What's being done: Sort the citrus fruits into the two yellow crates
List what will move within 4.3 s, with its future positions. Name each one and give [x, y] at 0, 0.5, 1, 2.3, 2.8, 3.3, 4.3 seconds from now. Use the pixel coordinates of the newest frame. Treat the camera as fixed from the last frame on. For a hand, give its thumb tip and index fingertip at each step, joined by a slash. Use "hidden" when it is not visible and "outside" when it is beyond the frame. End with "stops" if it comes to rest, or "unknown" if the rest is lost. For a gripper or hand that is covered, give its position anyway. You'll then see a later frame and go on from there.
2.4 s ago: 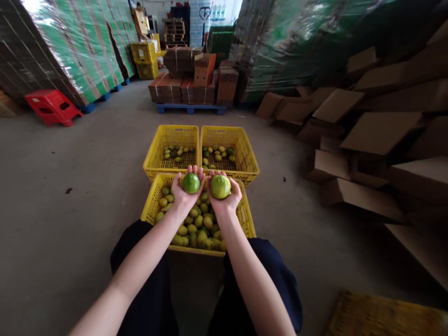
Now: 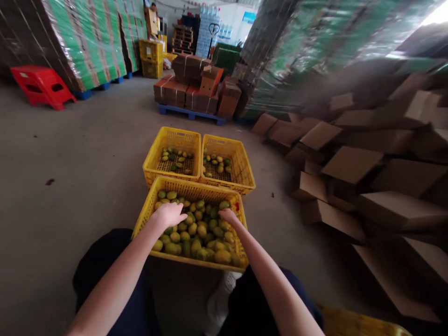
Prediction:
pale yellow lemon: hidden hidden hidden [186, 180] [204, 186] [211, 187] [203, 197]
wrinkled green-yellow lemon: hidden hidden [194, 212] [218, 177] [224, 191] [233, 191] [222, 201]
left hand: [186, 215]/[182, 210] [181, 224]/[180, 223] [196, 217]/[199, 200] [190, 175]/[187, 178] [210, 199]/[205, 176] [213, 198]/[209, 178] [205, 181]/[205, 199]
right hand: [215, 207]/[216, 206] [194, 228]/[197, 225] [192, 207]/[191, 209] [213, 184]/[218, 175] [219, 199]/[226, 182] [225, 200]/[239, 184] [222, 186]/[217, 201]

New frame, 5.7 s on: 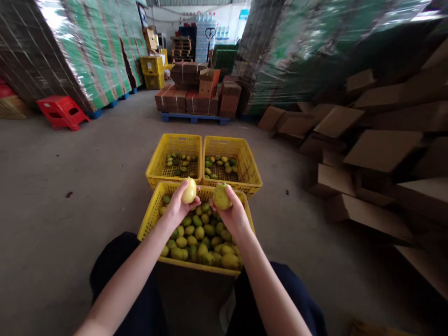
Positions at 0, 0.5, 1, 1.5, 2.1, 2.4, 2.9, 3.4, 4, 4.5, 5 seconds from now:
pale yellow lemon: [189, 190] [193, 193] [191, 194] [184, 194] [187, 195] [189, 194] [186, 195] [188, 196] [198, 202] [192, 208] [213, 194]
wrinkled green-yellow lemon: [222, 197] [216, 198] [216, 200] [214, 201] [213, 201] [214, 201] [213, 199] [218, 204] [214, 197] [202, 191] [185, 194]
left hand: [188, 179]/[194, 183] [187, 181]/[198, 180] [184, 179]/[198, 179] [180, 177]/[189, 184] [181, 180]/[190, 180] [188, 182]/[191, 182] [182, 182]/[194, 181] [182, 185]/[188, 177] [198, 188]/[204, 179] [191, 187]/[203, 188] [175, 181]/[183, 182]
right hand: [226, 184]/[219, 188] [222, 183]/[213, 187] [223, 183]/[215, 189] [216, 189]/[212, 191] [218, 183]/[209, 190] [213, 189]/[213, 193] [217, 188]/[208, 184] [225, 191]/[221, 187] [221, 186]/[211, 186] [183, 215]/[188, 194] [217, 190]/[215, 182]

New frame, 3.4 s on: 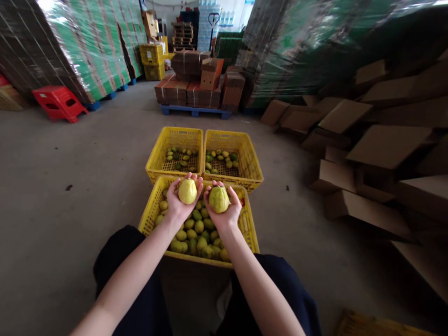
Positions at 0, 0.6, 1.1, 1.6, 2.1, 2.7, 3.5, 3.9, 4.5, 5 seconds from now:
pale yellow lemon: [188, 191] [198, 197] [192, 203] [214, 189] [217, 193] [219, 193] [217, 192] [217, 192] [218, 196] [220, 193]
wrinkled green-yellow lemon: [218, 199] [214, 192] [202, 186] [185, 189] [184, 185] [188, 191] [189, 189] [191, 188] [187, 189] [183, 190]
left hand: [182, 179]/[188, 171] [199, 183]/[205, 174] [191, 182]/[204, 183] [175, 176]/[183, 177] [180, 175]/[190, 173] [187, 179]/[194, 179] [187, 176]/[191, 176] [186, 177]/[196, 173] [185, 175]/[194, 177] [180, 180]/[186, 178]
right hand: [226, 186]/[222, 182] [222, 181]/[212, 181] [183, 210]/[188, 189] [218, 185]/[216, 177] [222, 179]/[217, 183] [220, 182]/[218, 184] [219, 178]/[214, 183] [219, 178]/[215, 182] [218, 180]/[216, 184] [224, 182]/[216, 179]

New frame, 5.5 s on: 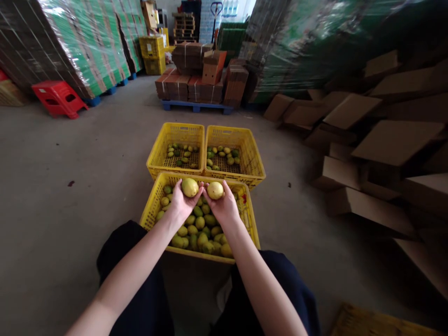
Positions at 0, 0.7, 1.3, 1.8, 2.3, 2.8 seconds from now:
pale yellow lemon: [215, 190] [211, 188] [219, 192] [222, 194] [202, 211] [184, 137]
wrinkled green-yellow lemon: [190, 187] [189, 187] [183, 185] [192, 189] [162, 174] [145, 174]
left hand: [182, 178]/[191, 176] [182, 168]/[189, 174] [180, 174]/[187, 166] [187, 180]/[192, 170] [157, 171]/[159, 158] [139, 170]/[142, 160]
right hand: [220, 180]/[216, 180] [204, 196]/[213, 175] [227, 180]/[222, 172] [229, 184]/[224, 174] [204, 203]/[203, 201] [193, 157]/[191, 155]

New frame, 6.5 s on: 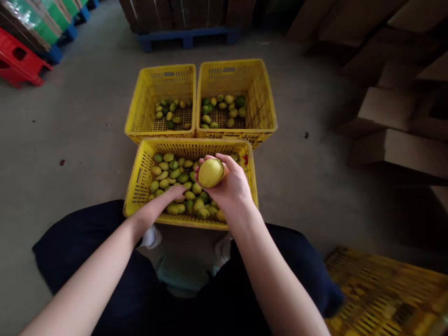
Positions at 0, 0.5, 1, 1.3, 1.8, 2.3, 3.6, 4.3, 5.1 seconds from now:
smooth yellow lemon: [211, 173] [225, 167] [221, 168] [219, 167] [202, 161] [196, 158] [212, 152] [199, 167] [208, 144]
yellow lemon with greenish tip: hidden hidden [190, 195] [181, 158] [166, 147] [158, 138] [170, 157] [176, 160] [175, 151]
right hand: [217, 154]/[212, 155] [232, 149]/[227, 149] [228, 150]/[223, 150] [228, 151]/[219, 149] [210, 156]/[201, 147] [201, 148]/[195, 149] [200, 167]/[223, 140] [202, 146]/[202, 162] [197, 158]/[219, 138]

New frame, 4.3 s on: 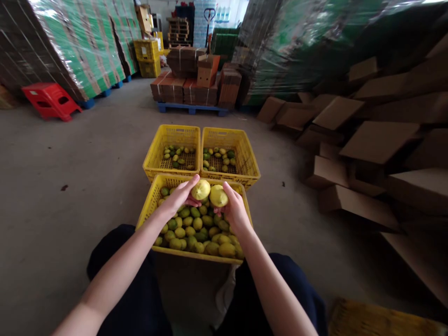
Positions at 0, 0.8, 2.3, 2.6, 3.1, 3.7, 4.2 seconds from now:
smooth yellow lemon: [218, 196] [227, 181] hidden hidden [201, 178] [203, 184] [198, 188]
yellow lemon with greenish tip: [201, 190] [207, 184] [205, 185] [207, 184] [225, 179] [223, 184] [219, 189]
left hand: [200, 174]/[205, 188] [210, 196]/[207, 176] [201, 183]/[212, 180] [206, 186]/[210, 179] [202, 178]/[201, 166] [208, 198]/[202, 173] [200, 186]/[201, 182]
right hand: [222, 182]/[218, 193] [220, 189]/[232, 179] [216, 185]/[213, 183] [205, 193]/[208, 185] [228, 183]/[221, 182] [217, 193]/[229, 175] [217, 194]/[222, 178]

